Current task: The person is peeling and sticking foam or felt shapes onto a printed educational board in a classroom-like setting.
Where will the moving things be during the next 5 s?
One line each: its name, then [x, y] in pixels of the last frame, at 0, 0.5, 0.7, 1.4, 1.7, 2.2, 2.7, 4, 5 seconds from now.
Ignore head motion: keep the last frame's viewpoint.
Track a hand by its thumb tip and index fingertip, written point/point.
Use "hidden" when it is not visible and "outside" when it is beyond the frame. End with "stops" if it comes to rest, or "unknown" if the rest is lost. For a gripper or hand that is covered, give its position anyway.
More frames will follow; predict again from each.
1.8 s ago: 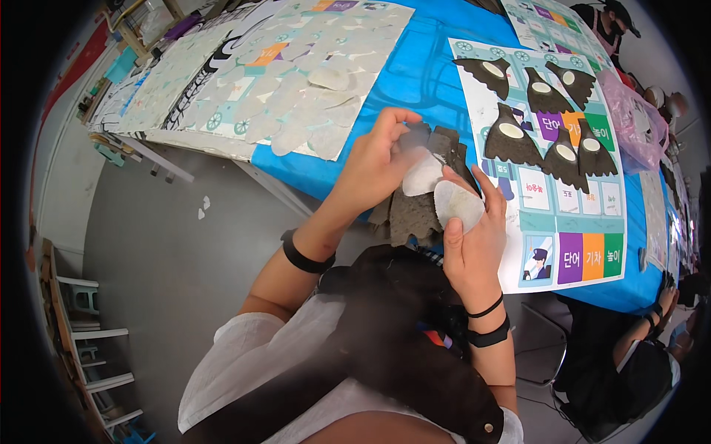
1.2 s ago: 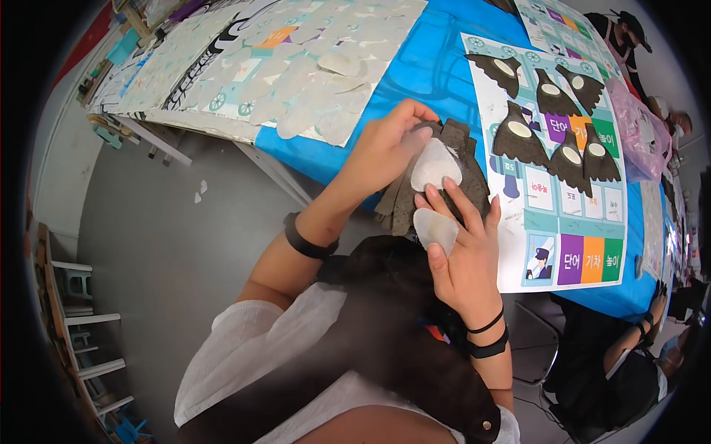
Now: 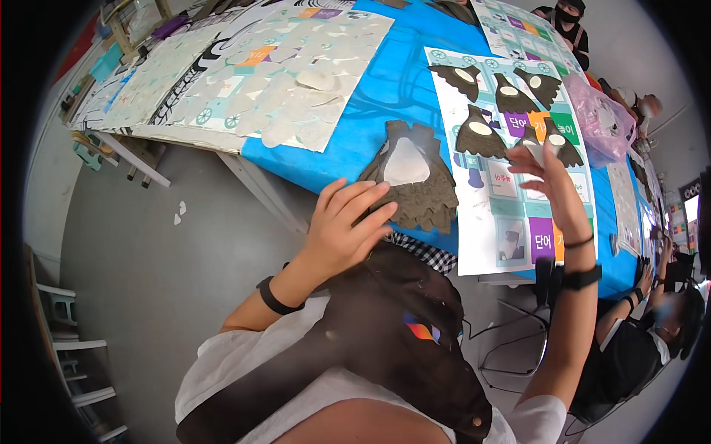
white rounded triangular patch: [534, 154] [511, 129] [512, 130] [506, 133] [531, 114] [559, 142] [467, 160] [439, 166] [422, 153]
dark scalloped felt piece with white oval: [480, 135] [477, 136] [476, 137] [474, 150] [491, 127] [506, 117] [416, 168] [428, 181] [428, 181]
left hand: [387, 232]/[390, 201] [379, 213]/[390, 186] [387, 218]/[397, 186] [424, 208]/[431, 157] [374, 174]/[371, 138] [401, 216]/[389, 161] [400, 211]/[374, 138] [412, 170]/[408, 157] [402, 154]/[393, 154]
right hand: [552, 141]/[513, 158] [503, 118]/[485, 141] [501, 120]/[487, 142] [494, 122]/[487, 154] [526, 102]/[499, 128] [575, 137]/[530, 127] [473, 147]/[445, 175] [485, 189]/[459, 158] [440, 175]/[441, 183]

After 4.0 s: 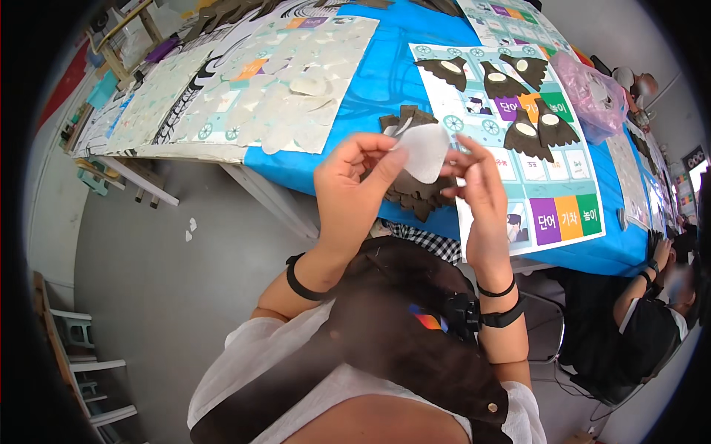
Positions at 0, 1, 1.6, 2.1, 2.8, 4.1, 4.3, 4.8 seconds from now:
white rounded triangular patch: [423, 150] [413, 143] [415, 144] [415, 144] [412, 140] [421, 147] stops
left hand: [403, 158]/[397, 146] [395, 146]/[386, 147] [396, 147]/[388, 149] [395, 147]/[387, 149] [396, 148]/[385, 149] [422, 174]/[429, 133] [418, 171]/[407, 127] [417, 155]/[382, 117]
right hand: [473, 167]/[448, 143] [434, 163]/[437, 171] [435, 165]/[437, 172] [436, 164]/[435, 172] [414, 177]/[421, 150] [407, 226]/[424, 174] [412, 231]/[426, 181] [423, 187]/[445, 146]

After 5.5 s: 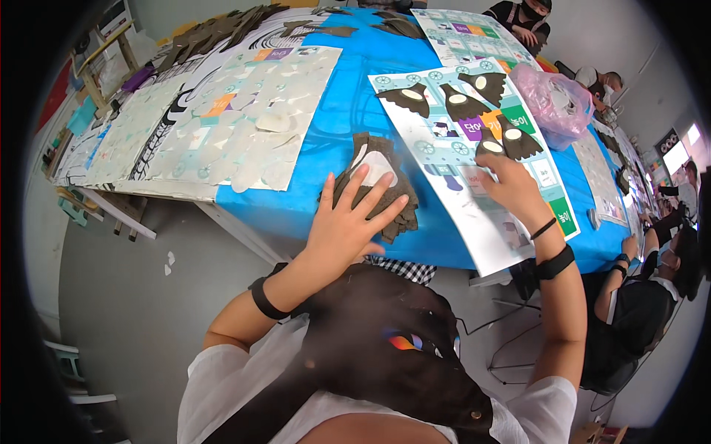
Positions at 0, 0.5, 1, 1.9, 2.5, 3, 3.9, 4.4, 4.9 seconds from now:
dark scalloped felt piece with white oval: [519, 141] [512, 149] [515, 144] [369, 176] [364, 181] stops
white rounded triangular patch: hidden hidden hidden [263, 112] [303, 119] [245, 143] [372, 199] [386, 187] [380, 157]
white rounded triangular patch: hidden hidden hidden [268, 127] [316, 161] [316, 116] [443, 248] [429, 248] [422, 199]
left hand: [378, 239]/[408, 197] [374, 223]/[395, 179] [356, 192]/[356, 161] [251, 95]/[256, 98] [278, 113]/[283, 117] [219, 144]/[221, 136] [348, 175]/[356, 179] [371, 175]/[372, 177] [369, 160]/[361, 160]
right hand: [478, 178]/[475, 168] [512, 146]/[520, 141] [524, 142]/[530, 150] [392, 149]/[403, 147] [327, 126]/[334, 135] [336, 104]/[329, 91] [428, 212]/[414, 225] [408, 195]/[417, 189] [396, 159]/[402, 167]

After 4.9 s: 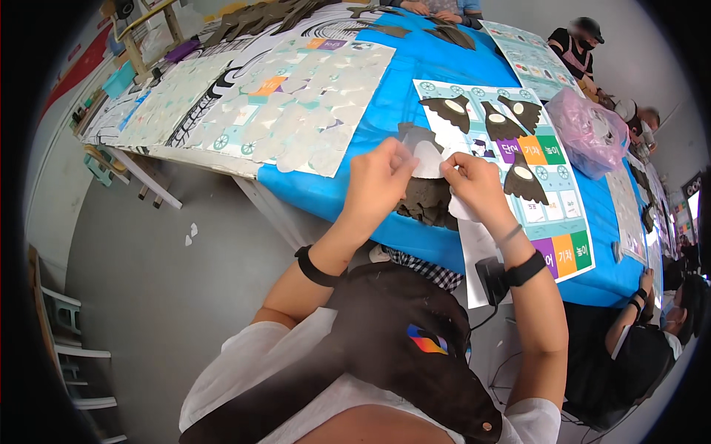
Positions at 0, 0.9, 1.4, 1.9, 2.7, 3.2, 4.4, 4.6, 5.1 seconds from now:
dark scalloped felt piece with white oval: [427, 184] [427, 184] [427, 184] [421, 182] [425, 187] [425, 217] [419, 233] [419, 234] [412, 235]
white rounded triangular patch: [427, 161] [421, 160] [418, 161] [414, 164] [416, 176] [420, 204] [417, 214] [417, 216] [412, 218]
white rounded triangular patch: [461, 208] [447, 206] [439, 207] [446, 220] [454, 243] [463, 273] [458, 284] [462, 288] [463, 289]
left hand: [417, 163]/[408, 161] [409, 161]/[396, 154] [403, 161]/[392, 158] [393, 158]/[381, 155] [405, 175]/[386, 130] [419, 196]/[415, 179] [418, 187]/[402, 182] [415, 187]/[402, 168] [421, 205]/[414, 184]
right hand: [442, 165]/[446, 173] [435, 163]/[447, 171] [434, 163]/[441, 173] [439, 181]/[454, 176] [446, 197]/[454, 189] [453, 220]/[462, 215] [456, 226]/[462, 226] [454, 229]/[461, 225] [448, 233]/[456, 229]

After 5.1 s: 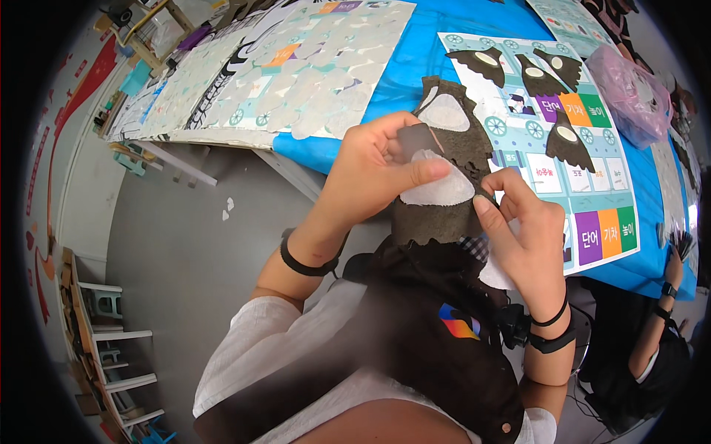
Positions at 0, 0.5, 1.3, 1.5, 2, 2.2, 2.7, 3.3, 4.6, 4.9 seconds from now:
dark scalloped felt piece with white oval: [435, 204] [436, 196] [452, 203] [445, 122] [449, 125] [449, 125] [449, 125] hidden hidden hidden
dark scalloped felt piece with white oval: [568, 144] [568, 144] [568, 144] [568, 144] [566, 144] [559, 142] [552, 93] [439, 118] stops
white rounded triangular patch: [438, 183] [437, 171] [458, 179] [443, 94] [442, 98] [442, 98] [442, 98] hidden hidden hidden
white rounded triangular patch: [495, 270] [500, 264] [500, 266] [536, 219] [593, 173] [587, 176] [604, 157] [501, 174] [438, 117] [448, 97]
left hand: [445, 168]/[437, 143] [418, 132]/[423, 149] [452, 182]/[448, 175] [447, 108]/[436, 88] [452, 157]/[451, 125] [434, 158]/[430, 131] [416, 154]/[414, 134] [447, 182]/[438, 163] [432, 113]/[426, 111] [444, 88]/[438, 84]
right hand: [479, 202]/[490, 197] [475, 197]/[482, 196] [473, 202]/[488, 199] [538, 158]/[511, 156] [579, 151]/[589, 153] [578, 159]/[586, 162] [576, 103]/[584, 98] [512, 114]/[496, 120] [485, 138]/[477, 143] [471, 118]/[475, 124]

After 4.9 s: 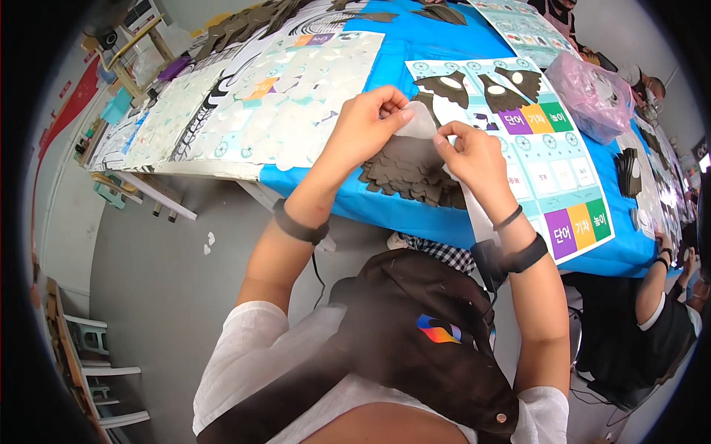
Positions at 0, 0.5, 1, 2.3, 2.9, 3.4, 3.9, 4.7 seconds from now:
dark scalloped felt piece with white oval: [413, 148] [410, 144] [415, 163] [416, 161] [416, 160] [418, 158] [418, 160] [420, 168]
white rounded triangular patch: [417, 122] [417, 118] [419, 140] [422, 138] [419, 133] [417, 134] [420, 138] [422, 146]
left hand: [412, 114]/[407, 111] [412, 110]/[408, 110] [417, 129]/[411, 129] [420, 127]/[410, 125] [417, 129]/[399, 111] [409, 141]/[391, 111] [407, 127]/[405, 124] [425, 125]/[411, 127]
right hand: [438, 140]/[442, 144] [437, 146]/[448, 151] [439, 159]/[447, 166] [440, 158]/[447, 165] [429, 149]/[442, 157] [435, 150]/[447, 156] [439, 151]/[451, 157] [435, 157]/[448, 163]

